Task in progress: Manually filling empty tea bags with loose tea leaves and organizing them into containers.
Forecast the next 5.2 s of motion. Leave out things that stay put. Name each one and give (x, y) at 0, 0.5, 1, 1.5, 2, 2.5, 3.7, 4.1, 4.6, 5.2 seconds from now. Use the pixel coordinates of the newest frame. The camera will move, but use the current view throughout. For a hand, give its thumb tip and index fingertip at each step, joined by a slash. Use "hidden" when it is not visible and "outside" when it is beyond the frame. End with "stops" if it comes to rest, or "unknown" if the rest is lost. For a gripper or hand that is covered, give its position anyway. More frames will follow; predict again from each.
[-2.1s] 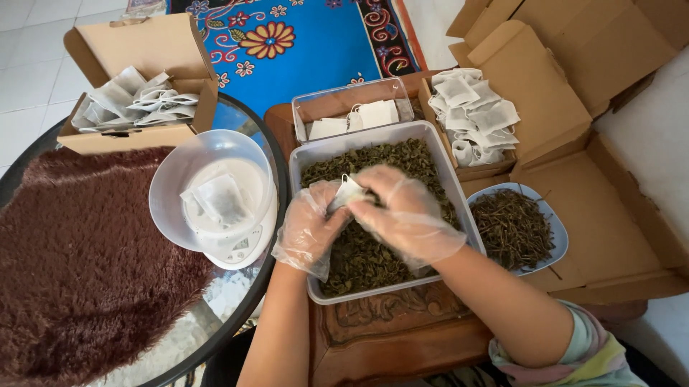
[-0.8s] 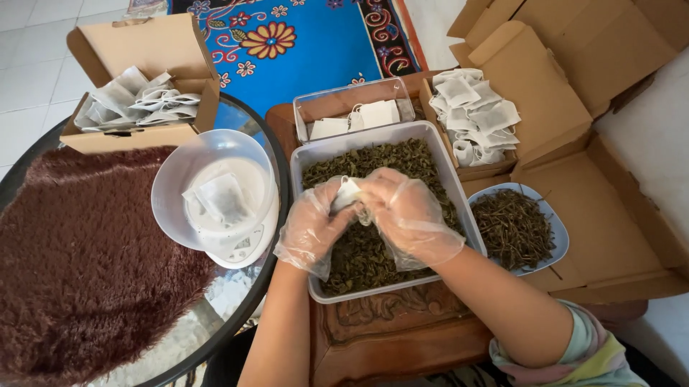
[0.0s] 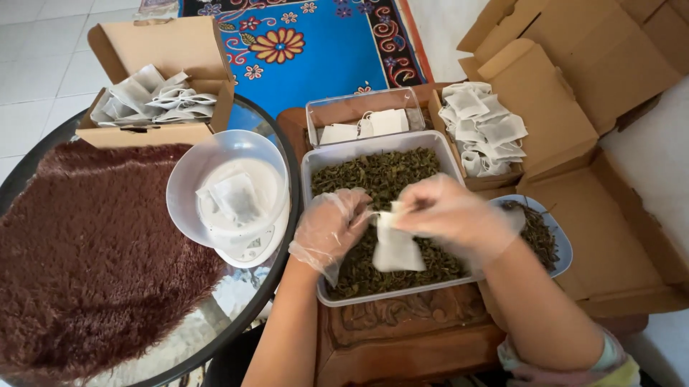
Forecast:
white drawstring tea bag: (396, 245) (388, 202) (262, 164) (246, 165) stops
white drawstring tea bag: hidden hidden hidden hidden hidden hidden hidden (322, 133) (351, 103) (376, 228)
left hand: (369, 215)/(368, 207) (357, 228)/(351, 234) (348, 229)/(347, 230) (344, 231)/(349, 230) (354, 225)/(348, 233) (353, 224)/(354, 228) (350, 234)/(349, 242) (352, 233)/(348, 241) (358, 232)/(349, 243) (371, 212)/(364, 212)
right hand: (394, 228)/(397, 226) (392, 194)/(386, 181) (255, 137)/(230, 114) (308, 119)/(307, 110) (352, 295)/(362, 238) (357, 286)/(366, 238) (315, 140)/(339, 139) (331, 137)/(342, 140) (357, 103)/(356, 103) (389, 224)/(376, 207)

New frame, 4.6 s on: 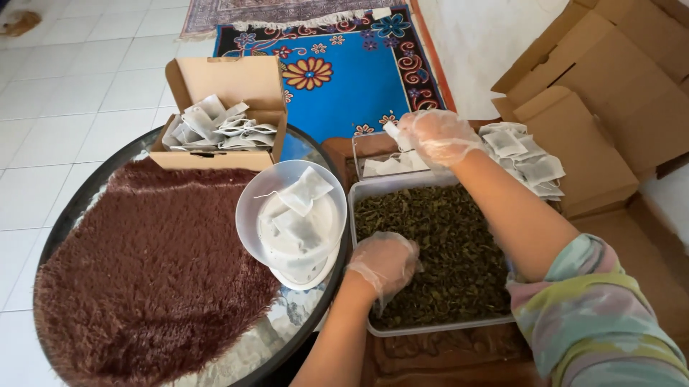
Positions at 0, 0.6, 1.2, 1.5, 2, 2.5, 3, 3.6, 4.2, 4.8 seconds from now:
white drawstring tea bag: (399, 137) (429, 257) (434, 225) (433, 227) (433, 238) (430, 252) (434, 237) stops
left hand: (410, 259)/(400, 269) (429, 241)/(419, 240) (425, 235)/(408, 244) (441, 241)/(427, 247) (439, 251)/(415, 257) (433, 249)/(423, 254) (442, 248)/(429, 250) (431, 242)/(419, 252) (432, 241)/(415, 252) (445, 248)/(429, 250)
right hand: (406, 138)/(404, 137) (442, 254)/(427, 236) (442, 236)/(444, 227) (433, 235)/(443, 243) (437, 261)/(439, 265) (433, 258)/(435, 265) (440, 247)/(433, 245) (437, 245)/(435, 245) (442, 241)/(437, 240) (437, 239)/(430, 234)

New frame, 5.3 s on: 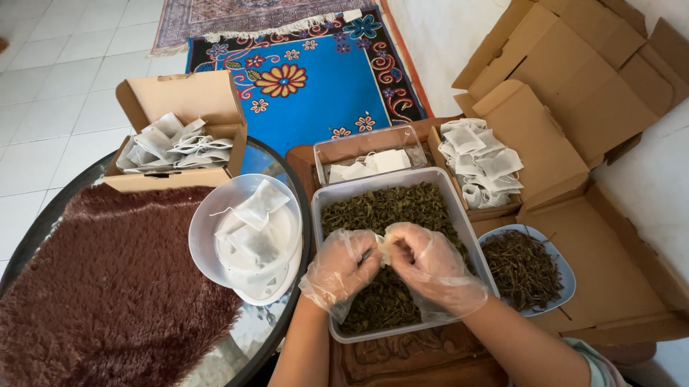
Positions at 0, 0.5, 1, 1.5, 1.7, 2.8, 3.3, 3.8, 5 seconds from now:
white drawstring tea bag: (383, 248) (381, 248) (381, 249) (383, 254) (383, 254) (377, 253) (370, 253) (362, 241) (362, 241)
left hand: (381, 257)/(371, 263) (375, 251)/(365, 253) (376, 251)/(368, 257) (380, 255)/(370, 257) (380, 256)/(370, 258) (385, 273)/(388, 241) (380, 262)/(372, 256) (371, 243)/(364, 246) (372, 242)/(361, 248)
right hand: (391, 248)/(385, 243) (388, 257)/(382, 255) (382, 266)/(380, 258) (377, 272)/(368, 249) (378, 271)/(368, 252) (385, 262)/(387, 259) (382, 256)/(368, 250) (381, 318)/(364, 260) (393, 301)/(371, 300)

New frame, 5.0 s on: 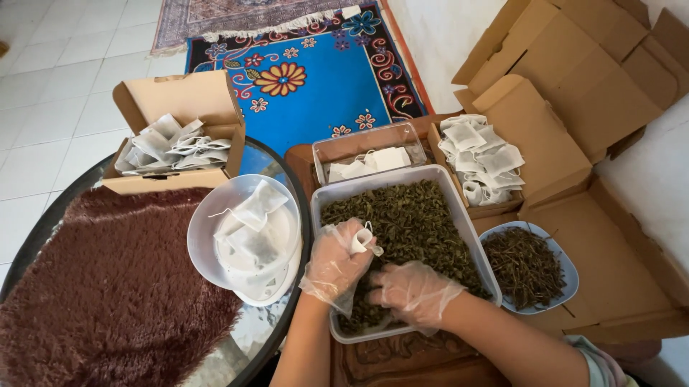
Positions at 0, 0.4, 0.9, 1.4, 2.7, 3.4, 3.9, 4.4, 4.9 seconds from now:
white drawstring tea bag: (361, 241) (359, 239) (368, 247) (367, 250) (366, 258) (370, 259) (361, 242) (367, 246) (357, 235)
left hand: (371, 241)/(359, 248) (371, 245)/(365, 240) (374, 257)/(369, 248) (375, 256)/(373, 244) (372, 263)/(370, 259) (377, 266)/(374, 261) (368, 240)/(365, 246) (375, 244)/(364, 251) (370, 238)/(361, 231)
right hand: (393, 300)/(371, 300) (393, 265)/(364, 260) (390, 252)/(388, 236) (392, 244)/(388, 237) (372, 249)/(373, 249) (376, 265)/(370, 258) (362, 271)/(375, 272) (386, 307)/(369, 305) (411, 222)/(404, 202)

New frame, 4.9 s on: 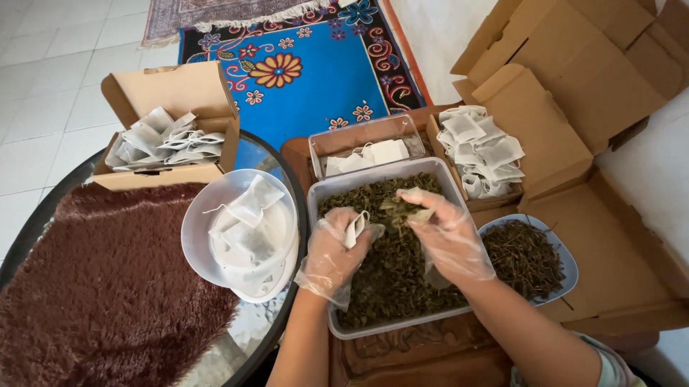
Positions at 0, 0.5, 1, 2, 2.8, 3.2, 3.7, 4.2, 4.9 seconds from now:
white drawstring tea bag: (355, 230) (365, 243) (366, 243) (368, 249) (368, 252) (369, 253) (374, 247) (368, 247) (363, 252)
left hand: (368, 233)/(359, 227) (381, 251)/(369, 241) (383, 246)/(371, 245) (386, 262)/(377, 252) (389, 262)/(374, 259) (379, 260)/(371, 277) (381, 250)/(368, 255) (375, 255)/(369, 247) (375, 251)/(366, 259)
right hand: (410, 218)/(403, 196) (388, 241)/(387, 225) (388, 238)/(384, 217) (384, 250)/(382, 246) (376, 253)/(377, 245) (373, 256)/(371, 257) (383, 312)/(376, 308) (390, 250)/(379, 236) (384, 251)/(381, 234)

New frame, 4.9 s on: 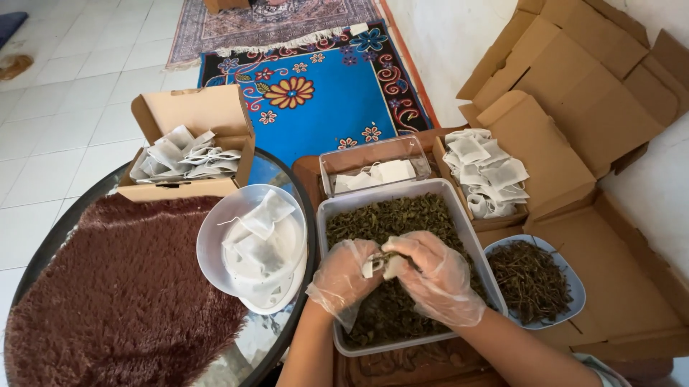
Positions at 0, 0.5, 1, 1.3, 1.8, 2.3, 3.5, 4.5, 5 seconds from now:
white drawstring tea bag: (370, 266) (373, 268) (372, 281) (374, 266) (373, 269) (372, 262) (368, 268) (385, 249) (388, 250)
left hand: (382, 264)/(373, 272) (387, 276)/(378, 271) (378, 279)/(382, 282) (382, 273)/(383, 267) (384, 272)/(378, 272) (385, 267)/(379, 264) (387, 277)/(383, 280) (379, 247)/(376, 248) (377, 249)/(372, 251)
right hand: (390, 263)/(387, 247) (382, 266)/(389, 254) (377, 279)/(373, 267) (386, 268)/(383, 256) (380, 270)/(378, 262) (390, 265)/(384, 258) (380, 267)/(369, 255) (395, 245)/(392, 244) (391, 255)/(387, 252)

